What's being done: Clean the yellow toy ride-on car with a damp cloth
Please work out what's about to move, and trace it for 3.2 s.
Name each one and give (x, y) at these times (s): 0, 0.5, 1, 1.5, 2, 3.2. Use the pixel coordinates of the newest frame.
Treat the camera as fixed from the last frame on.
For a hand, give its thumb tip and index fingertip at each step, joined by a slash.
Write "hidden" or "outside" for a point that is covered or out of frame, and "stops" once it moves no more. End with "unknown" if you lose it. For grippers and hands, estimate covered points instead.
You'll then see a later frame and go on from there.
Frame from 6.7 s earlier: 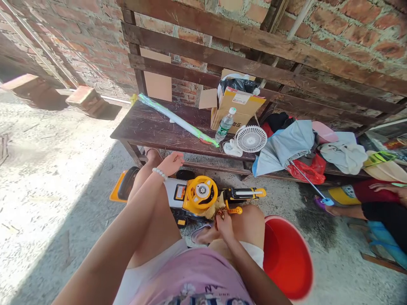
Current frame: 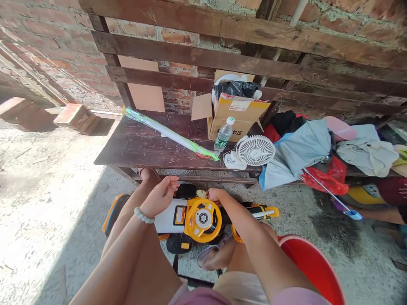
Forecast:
yellow-brown cleaning cloth: (203, 195) (228, 204) (247, 205) (222, 191) (209, 198) (192, 226)
left hand: (179, 186)/(178, 181) (190, 190)/(191, 184) (191, 187)/(194, 182) (188, 186)/(191, 180) (186, 187)/(189, 182) (184, 189)/(187, 181)
right hand: (206, 198)/(208, 197) (229, 202)/(229, 200) (245, 207)/(244, 208) (221, 192)/(220, 189) (214, 208)/(213, 199) (196, 240)/(188, 229)

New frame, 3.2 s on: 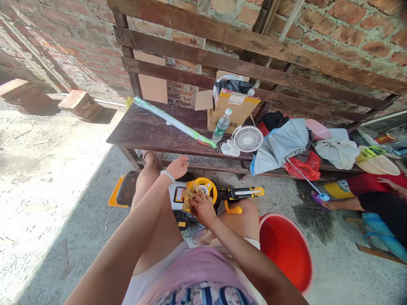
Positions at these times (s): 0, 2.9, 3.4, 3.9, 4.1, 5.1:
yellow-brown cleaning cloth: (190, 199) hidden (239, 195) (226, 206) (242, 185) hidden

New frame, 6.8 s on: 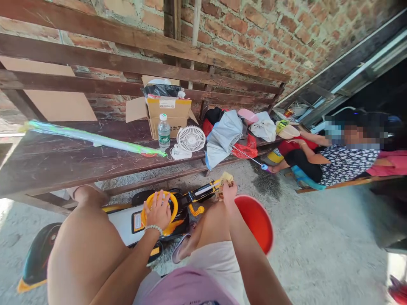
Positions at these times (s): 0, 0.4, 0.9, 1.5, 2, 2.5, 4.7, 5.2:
yellow-brown cleaning cloth: hidden (205, 196) (208, 191) (208, 192) (182, 192) hidden (218, 190) (204, 198)
left hand: (166, 206)/(169, 196) (166, 204)/(168, 195) (166, 203)/(166, 194) (167, 204)/(166, 193) (165, 207)/(167, 196) (164, 206)/(164, 197) (165, 214)/(165, 199) (167, 212)/(166, 198)

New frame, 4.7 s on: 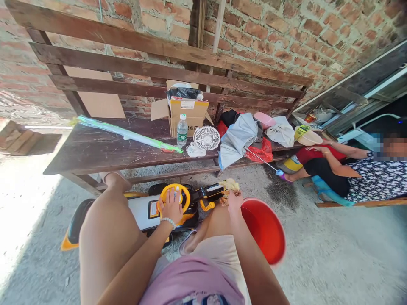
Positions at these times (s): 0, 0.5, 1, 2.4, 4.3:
yellow-brown cleaning cloth: (228, 189) (214, 195) (221, 192) (217, 201) hidden
right hand: (226, 189)/(225, 184) (215, 205)/(211, 195) (221, 195)/(220, 188) (221, 202)/(216, 195) unknown

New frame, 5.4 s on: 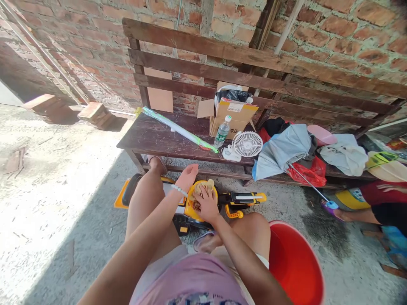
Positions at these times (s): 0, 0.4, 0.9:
yellow-brown cleaning cloth: (201, 192) (205, 183) (190, 190)
left hand: (195, 170)/(198, 166) (172, 160)/(174, 158) (179, 176)/(182, 170)
right hand: (197, 208)/(194, 194) (201, 191)/(199, 179) (194, 195)/(189, 192)

